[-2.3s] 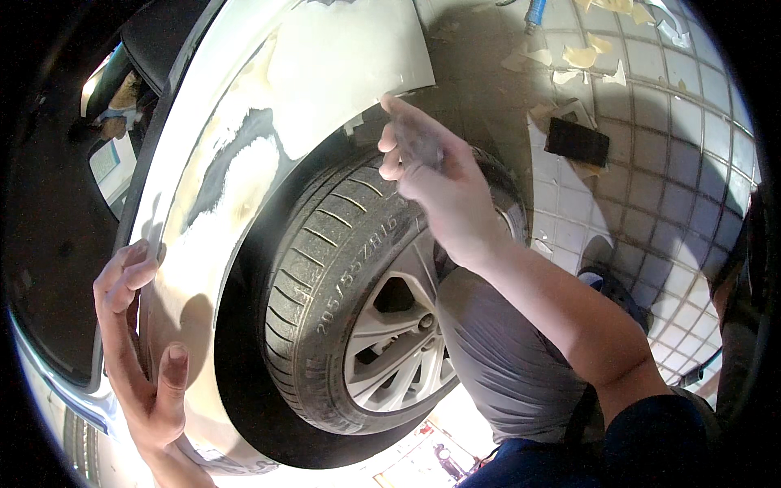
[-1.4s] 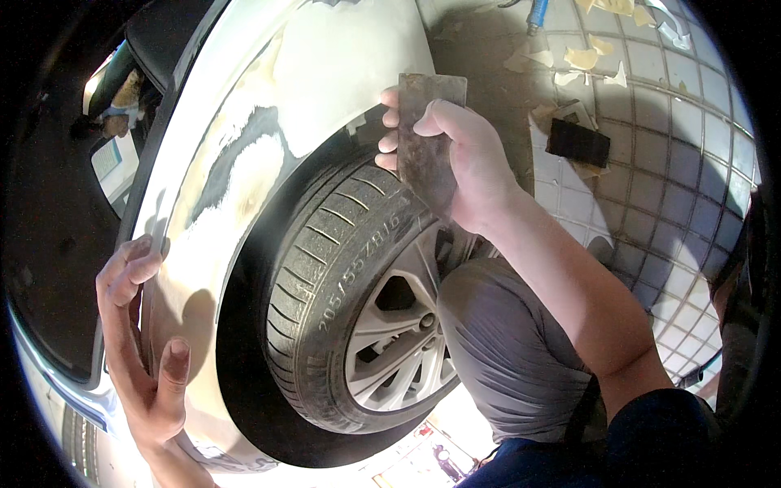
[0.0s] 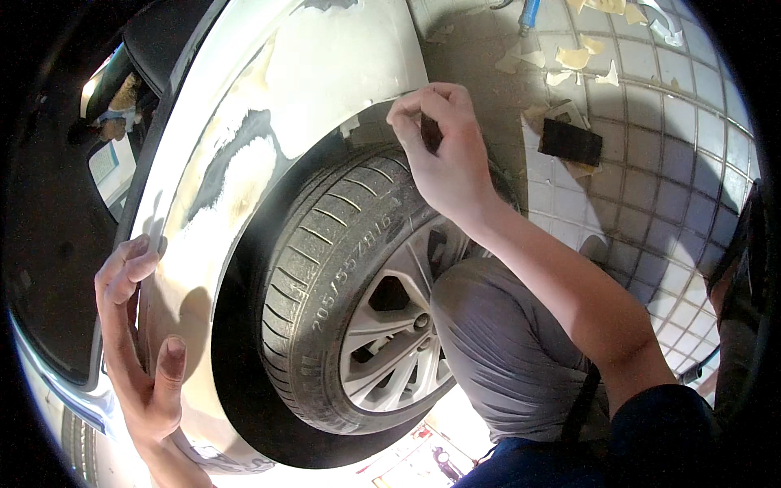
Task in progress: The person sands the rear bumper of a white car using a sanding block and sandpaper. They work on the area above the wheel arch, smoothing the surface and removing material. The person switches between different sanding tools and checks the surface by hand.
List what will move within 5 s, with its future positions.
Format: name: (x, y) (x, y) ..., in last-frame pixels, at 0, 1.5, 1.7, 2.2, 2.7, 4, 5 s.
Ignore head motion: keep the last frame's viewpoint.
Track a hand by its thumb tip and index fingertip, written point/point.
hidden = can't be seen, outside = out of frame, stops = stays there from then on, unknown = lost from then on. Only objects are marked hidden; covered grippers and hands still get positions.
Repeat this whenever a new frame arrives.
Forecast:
gray rectangular sanding block: (431, 132) (410, 154) (410, 155) (408, 127) (415, 120) (527, 20) (555, 98)
small black folded sandpaper pad: (570, 143) (570, 143) (570, 143) (570, 143) (570, 143) (570, 143) (546, 126)
left hand: (187, 344)/(149, 260) (190, 342)/(157, 256) (190, 336)/(158, 255) (192, 334)/(160, 255) (192, 341)/(159, 260) (193, 338)/(160, 256) (261, 250)/(226, 164)
right hand: (387, 124)/(395, 109) (389, 162)/(378, 100) (382, 156)/(374, 110) (380, 117)/(380, 112) (381, 117)/(390, 107) (506, 18)/(508, 12) (532, 148)/(525, 117)

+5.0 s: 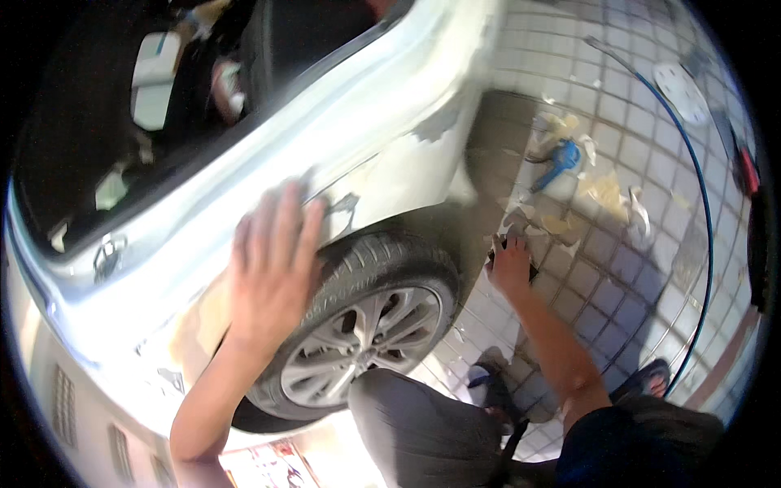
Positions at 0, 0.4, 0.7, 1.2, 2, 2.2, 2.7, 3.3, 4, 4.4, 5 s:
small black folded sandpaper pad: (510, 257) (523, 278) (524, 277) (512, 272) hidden hidden hidden hidden (633, 269) (630, 268) hidden
left hand: (296, 257)/(315, 198) (267, 310)/(269, 265) (237, 401)/(201, 384) (226, 396)/(214, 385) (229, 329)/(181, 325) (236, 325)/(190, 322) (242, 315)/(193, 316) (213, 395)/(181, 397) (384, 219)/(341, 185) (480, 172)/(442, 118) (353, 281)/(301, 226)
right hand: (492, 265)/(500, 241) (507, 281)/(502, 250) (507, 278)/(503, 245) (496, 281)/(493, 268) (586, 234)/(572, 211) (607, 235)/(597, 210) (631, 231)/(625, 201) (642, 249)/(642, 216) (628, 284)/(636, 232) (624, 283)/(632, 234) (638, 261)/(636, 229)

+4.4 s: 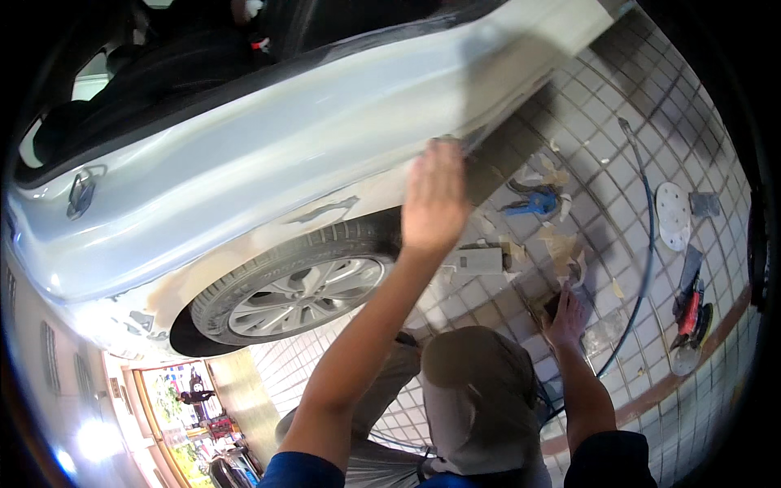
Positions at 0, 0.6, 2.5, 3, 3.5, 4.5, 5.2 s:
gray rectangular sanding block: (480, 260) (480, 260) (480, 260) (480, 260) (490, 278) (445, 249) (398, 271)
small black folded sandpaper pad: (555, 307) hidden (562, 304) (516, 274) (521, 270) (512, 227) (458, 246)
left hand: (464, 196)/(454, 142) (329, 262)/(299, 212) unknown
right hand: (545, 316)/(569, 283) (566, 303)/(575, 278) (556, 317)/(560, 290) (508, 290)/(507, 254) (504, 289)/(506, 258) (470, 259)/(488, 208) (425, 278)/(437, 229)

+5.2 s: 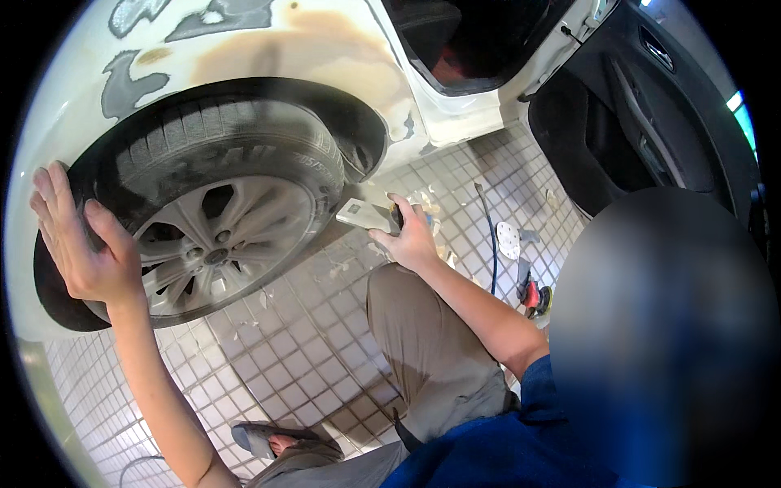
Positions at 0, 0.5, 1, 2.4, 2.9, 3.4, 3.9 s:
gray rectangular sanding block: (367, 216) (371, 257) hidden hidden hidden hidden hidden
small black folded sandpaper pad: (398, 216) (420, 251) hidden hidden hidden hidden hidden
left hand: (79, 197)/(59, 160) (192, 210)/(178, 167) unknown
right hand: (374, 235)/(396, 194) (388, 279)/(393, 228) unknown

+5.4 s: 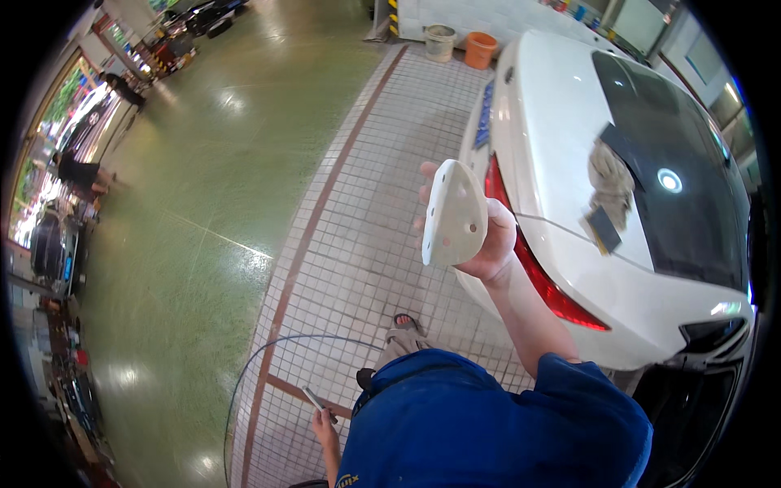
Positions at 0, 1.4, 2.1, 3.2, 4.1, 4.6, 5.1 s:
gray rectangular sanding block: (317, 403) (422, 325) (557, 453) (630, 430) (620, 364) stops
yellow sanding disc with holes: (454, 213) (456, 371) (569, 452) (636, 428) (628, 389) (623, 370) (617, 365)
left hand: (322, 408)/(328, 406) (396, 343)/(416, 298) (531, 468)/(567, 456) (636, 426)/(626, 429) (636, 342)/(639, 343) (622, 349)/(626, 345) (621, 348)/(625, 346)
right hand: (499, 200)/(426, 167) (455, 376)/(476, 366) (564, 461)/(571, 454) (629, 427)/(638, 428) (624, 357)/(617, 368) (624, 364)/(615, 370) (623, 363)/(621, 366)

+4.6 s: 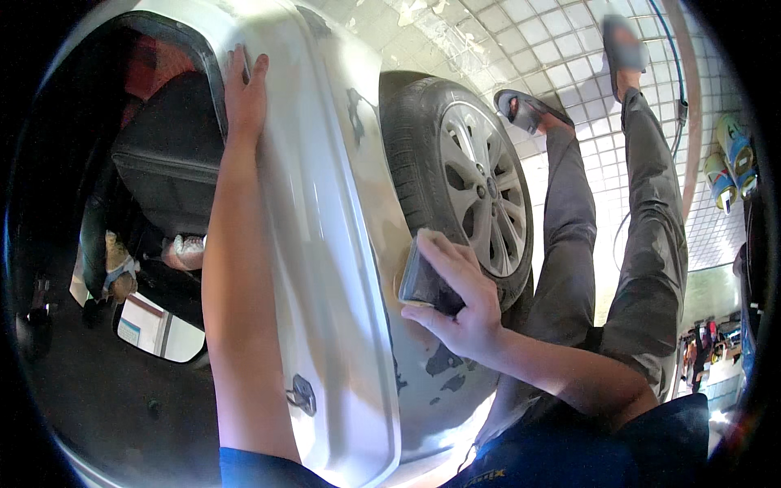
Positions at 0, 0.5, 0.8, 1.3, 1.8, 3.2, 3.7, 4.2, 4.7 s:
gray rectangular sanding block: (426, 278) (393, 233) (349, 75) (365, 139) (404, 222) (348, 55) (334, 68) (375, 109) (396, 259)
yellow sanding disc with holes: (404, 281) (359, 138) (339, 78) hidden hidden (335, 57) (341, 77) (375, 115) hidden
left hand: (266, 56)/(242, 44) (268, 46)/(240, 33) (271, 42)/(245, 28) (263, 50)/(240, 36) (258, 45)/(238, 31) (263, 36)/(244, 22) (269, 29)/(244, 15) (252, 34)/(233, 21) (237, 40)/(221, 27)
right hand: (403, 313)/(425, 235) (379, 258)/(366, 190) (338, 98)/(334, 68) (356, 172)/(350, 111) (391, 250)/(379, 187) (321, 64)/(315, 42) (339, 83)/(326, 54) (373, 137)/(373, 107) (392, 275)/(370, 223)

